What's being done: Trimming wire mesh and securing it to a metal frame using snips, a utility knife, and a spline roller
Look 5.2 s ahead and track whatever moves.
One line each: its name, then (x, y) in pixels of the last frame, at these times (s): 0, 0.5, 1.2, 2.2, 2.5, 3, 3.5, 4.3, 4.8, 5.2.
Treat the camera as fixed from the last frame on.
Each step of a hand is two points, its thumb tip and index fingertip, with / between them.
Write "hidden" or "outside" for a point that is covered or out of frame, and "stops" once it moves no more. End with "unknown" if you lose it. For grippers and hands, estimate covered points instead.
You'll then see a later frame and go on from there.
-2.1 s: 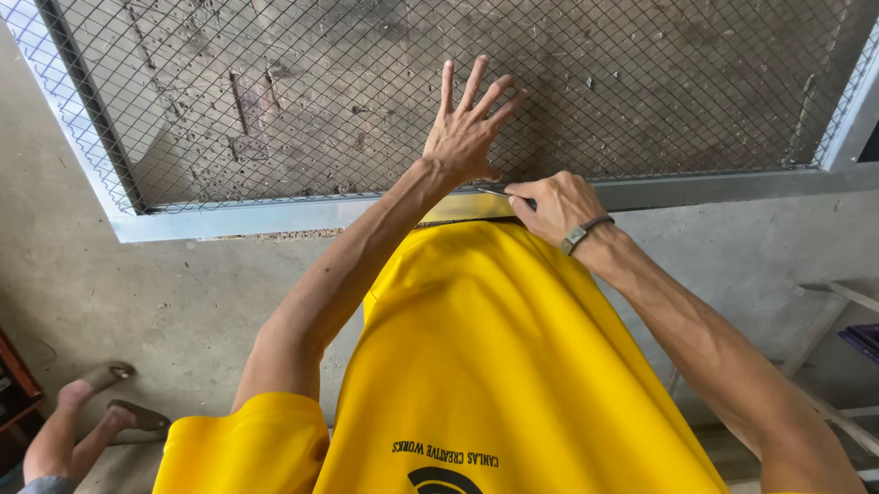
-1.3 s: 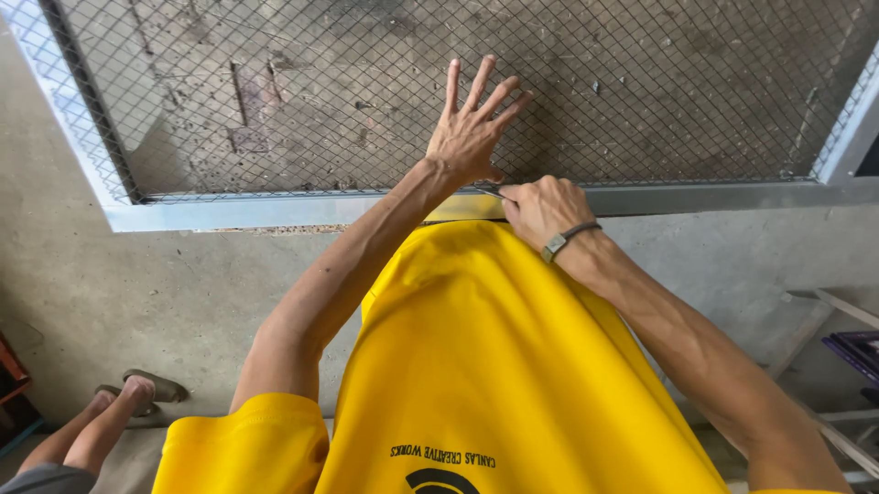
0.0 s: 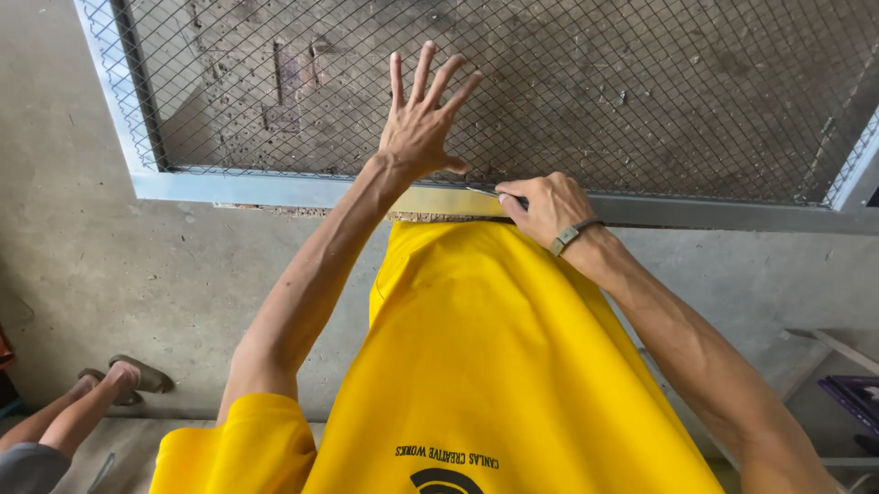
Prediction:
black-handled screwdriver: (500, 195) (464, 197) (460, 188) (448, 192) (441, 191) (430, 190) (417, 186) (585, 172) (601, 97) (658, 63)
left hand: (469, 176)/(482, 71) (464, 177)/(476, 74) (447, 182)/(449, 83) (438, 179)/(444, 88) (426, 177)/(443, 90) (427, 179)/(433, 90) (404, 171)/(398, 75) (406, 175)/(404, 100) (497, 101)/(476, 27) (485, 91)/(461, 20)
right hand: (506, 197)/(500, 186) (476, 198)/(477, 193) (468, 186)/(467, 179) (457, 190)/(456, 181) (450, 191)/(449, 180) (442, 192)/(439, 181) (433, 192)/(429, 181) (573, 189)/(580, 160) (579, 118)/(592, 81) (628, 90)/(653, 46)

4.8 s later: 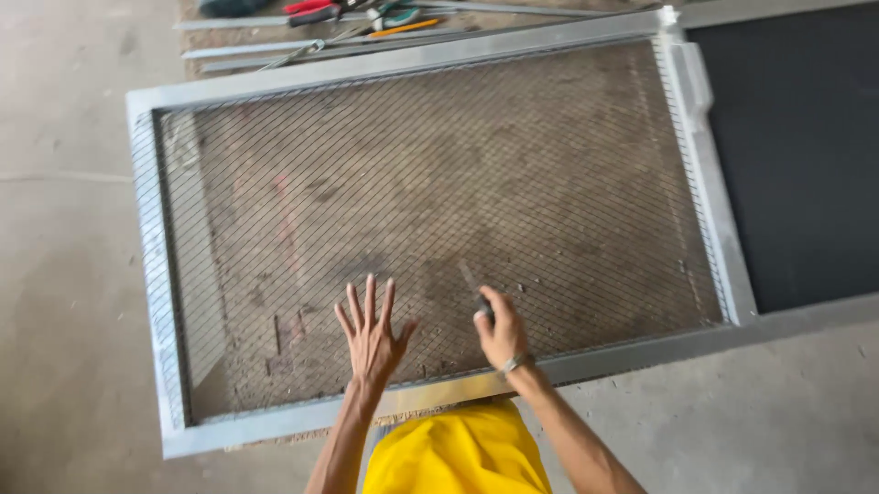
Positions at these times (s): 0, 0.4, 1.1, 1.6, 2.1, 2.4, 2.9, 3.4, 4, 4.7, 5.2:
black-handled screwdriver: (482, 301) (513, 271) (316, 280) (191, 271) (218, 111) (273, 50) (198, 23) hidden hidden hidden hidden
red and gray tin snips: (327, 11) (327, 11) (327, 11) (327, 11) (330, 18) (323, 45) (304, 120) (237, 334) outside outside outside
left hand: (416, 319)/(391, 281) (411, 312)/(386, 276) (330, 281)/(338, 273) (207, 271)/(222, 265) (226, 126)/(225, 109) (272, 62)/(282, 44) (279, 119)/(310, 132) (223, 375)/(212, 327) outside/(115, 492) outside (173, 429)/(170, 421)
right hand: (481, 313)/(481, 289) (513, 286)/(516, 257) (337, 307)/(320, 268) (324, 117)/(319, 98) (328, 29)/(325, 12) outside (322, 163)/(303, 139) (236, 393)/(241, 380) outside outside outside

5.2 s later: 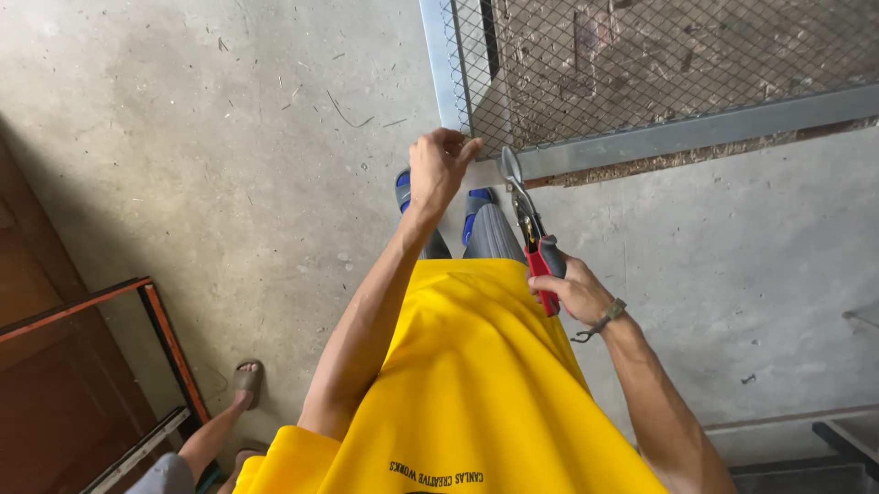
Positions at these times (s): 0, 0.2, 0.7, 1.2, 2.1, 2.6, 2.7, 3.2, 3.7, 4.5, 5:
red and gray tin snips: (533, 236) (521, 237) (509, 225) (508, 220) (496, 230) (498, 228) (498, 231) (502, 225) (503, 225) (510, 220) (509, 219)
left hand: (487, 141)/(466, 141) (471, 133)/(464, 140) (474, 134)/(468, 138) (474, 133)/(467, 138) (478, 138)/(472, 139) (481, 138)/(476, 142) (481, 138)/(477, 141) (475, 135)/(466, 138) stops
right hand: (532, 280)/(537, 277) (522, 287)/(525, 282) (506, 279)/(508, 274) (503, 278)/(506, 272) (508, 283)/(510, 272) (509, 279)/(507, 255) (508, 282)/(505, 261) (503, 281)/(506, 272) (502, 283)/(503, 271) (505, 285)/(503, 258) (503, 282)/(503, 259)

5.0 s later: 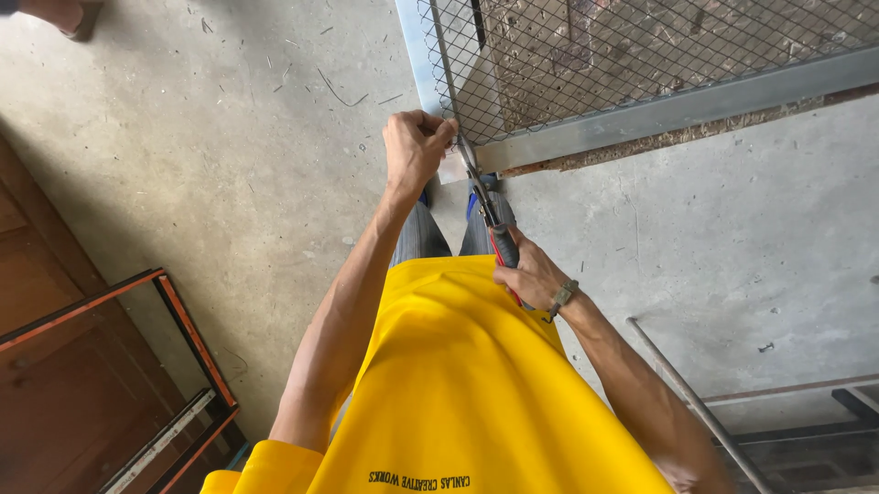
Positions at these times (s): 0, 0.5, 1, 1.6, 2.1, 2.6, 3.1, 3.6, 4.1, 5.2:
red and gray tin snips: (492, 220) (488, 211) (484, 210) (482, 203) (479, 198) (478, 190) (474, 187) (472, 176) (472, 170) (478, 159)
left hand: (453, 124)/(449, 129) (447, 123)/(448, 128) (447, 121)/(449, 126) (447, 122)/(448, 129) (445, 120)/(449, 128) (444, 120)/(447, 129) (446, 108)/(437, 123) (433, 62)/(433, 76) (428, 63)/(432, 77) (426, 60)/(422, 78)
right hand: (492, 281)/(492, 255) (490, 269)/(488, 246) (478, 260)/(479, 245) (476, 257)/(479, 233) (473, 249)/(475, 226) (472, 247)/(476, 217) (467, 236)/(467, 211) (464, 228)/(468, 206) (462, 219)/(466, 208) (471, 208)/(472, 202)

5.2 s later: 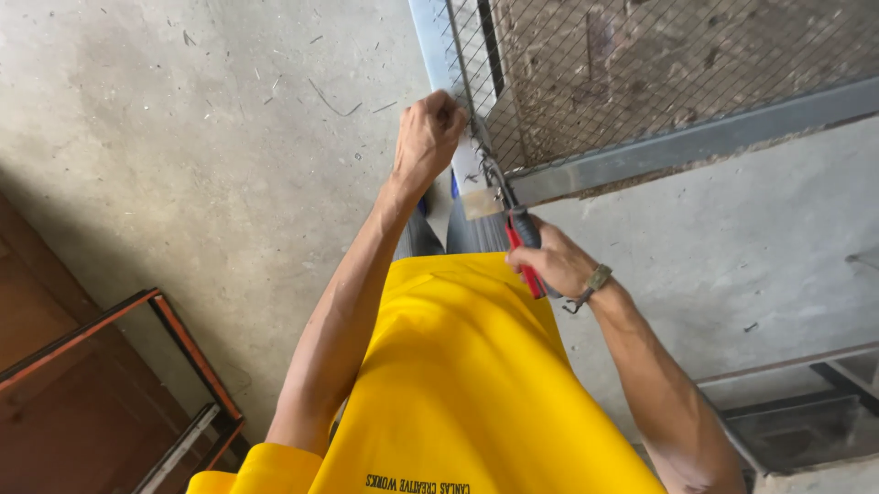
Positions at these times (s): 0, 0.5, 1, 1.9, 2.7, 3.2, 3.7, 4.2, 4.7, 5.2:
red and gray tin snips: (512, 209) (513, 198) (506, 198) (502, 187) (500, 183) (502, 180) (500, 166) (500, 162) stops
left hand: (456, 110)/(452, 127) (463, 109)/(465, 118) (463, 109)/(465, 118) (463, 112)/(462, 121) (457, 94)/(458, 98) (459, 99)/(459, 101) (459, 99)/(459, 108) (462, 100)/(461, 106) (453, 48)/(452, 54) (399, 216)/(388, 221)
right hand: (509, 257)/(506, 248) (514, 261)/(513, 244) (506, 252)/(506, 235) (501, 243)/(498, 220) (500, 242)/(495, 215) (500, 237)/(498, 218) (496, 220)/(502, 210) (494, 211)/(493, 194) stops

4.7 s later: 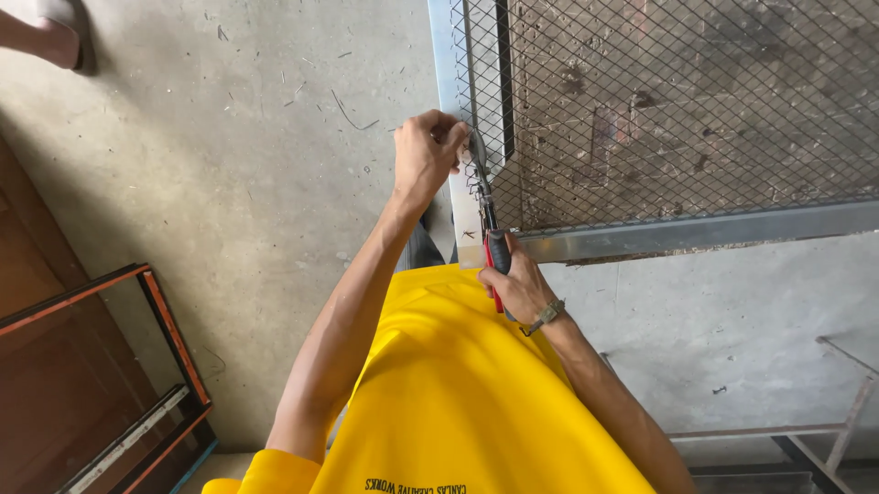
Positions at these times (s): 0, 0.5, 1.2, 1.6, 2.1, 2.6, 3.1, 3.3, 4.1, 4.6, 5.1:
slim metal utility knife: hidden hidden hidden (361, 398) (369, 410) (368, 384) (348, 367) (340, 360) hidden hidden hidden
left hand: (464, 126)/(463, 128) (395, 254)/(384, 255) (387, 389)/(372, 351) (381, 399)/(385, 397) (380, 418)/(391, 405) (387, 392)/(397, 370) (395, 347)/(396, 346) (391, 291)/(387, 259) (468, 126)/(465, 133) (464, 124)/(469, 134) (465, 127)/(470, 142)

